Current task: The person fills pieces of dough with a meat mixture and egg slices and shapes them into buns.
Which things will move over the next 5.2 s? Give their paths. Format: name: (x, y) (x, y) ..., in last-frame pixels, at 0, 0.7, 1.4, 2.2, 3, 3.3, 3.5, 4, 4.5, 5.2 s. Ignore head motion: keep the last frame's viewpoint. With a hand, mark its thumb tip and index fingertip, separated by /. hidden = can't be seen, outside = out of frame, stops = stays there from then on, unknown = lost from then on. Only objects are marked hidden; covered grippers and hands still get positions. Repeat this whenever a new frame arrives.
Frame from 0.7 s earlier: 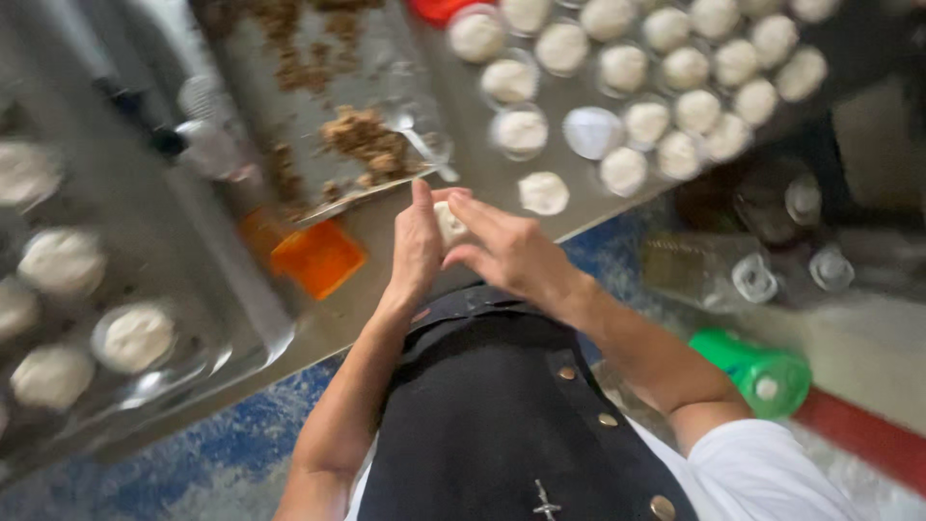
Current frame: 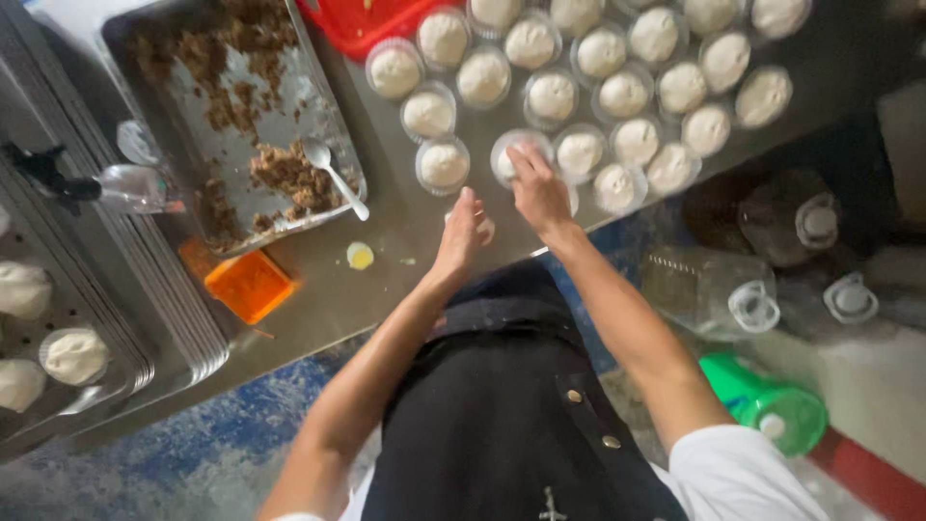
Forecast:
white filled bun: (518, 156) (731, 68) (824, 69) stops
piece of white dough: (482, 230) (482, 230) (443, 218) (178, 340) (258, 310) (286, 276) (291, 253) (275, 254) (209, 221) (175, 241)
metal spoon: (334, 177) (334, 177) (334, 177) (334, 177) (307, 166) (307, 189) (328, 209) (323, 221) (313, 204) (292, 181)
left hand: (463, 196)/(473, 196) (452, 164)/(443, 149) (332, 187)/(359, 176) (166, 253)/(246, 201) (270, 317)/(278, 308) (291, 271)/(296, 260) (296, 248)/(301, 238) (260, 245)/(285, 231) (207, 222)/(227, 203) (168, 236)/(198, 208)
right hand: (513, 179)/(513, 147) (704, 100)/(751, 83) (442, 228)/(440, 207) (165, 325)/(164, 234) (315, 184)/(325, 177) (314, 201)/(300, 193) (326, 210)/(317, 205) (318, 227)/(303, 219) (297, 228)/(256, 212) (229, 200)/(209, 187)

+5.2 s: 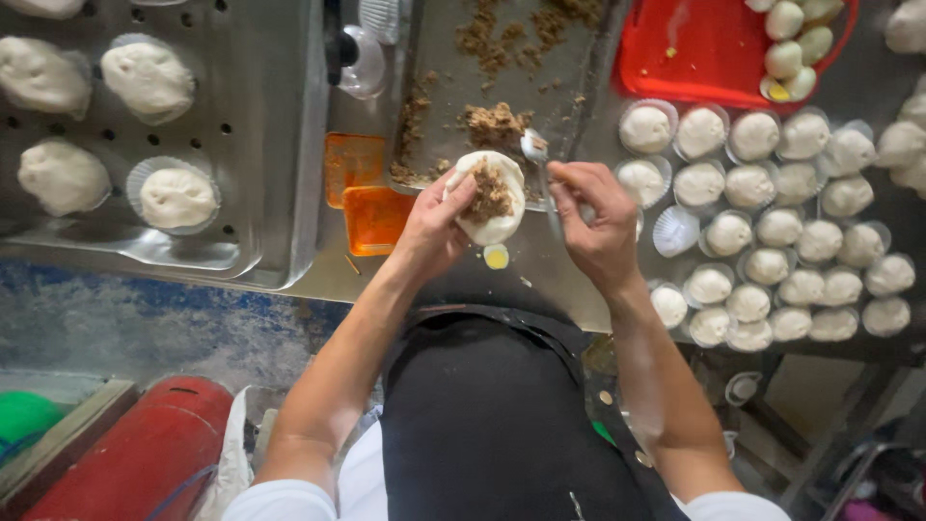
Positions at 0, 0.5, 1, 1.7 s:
piece of white dough: (488, 197) (506, 227) (490, 255) (449, 291)
left hand: (467, 180)/(491, 163) (489, 210)/(516, 196) (488, 242)/(508, 220) (464, 297)/(475, 264)
right hand: (556, 191)/(553, 170) (529, 223)/(527, 209) (514, 258)/(514, 247) (472, 319)/(473, 316)

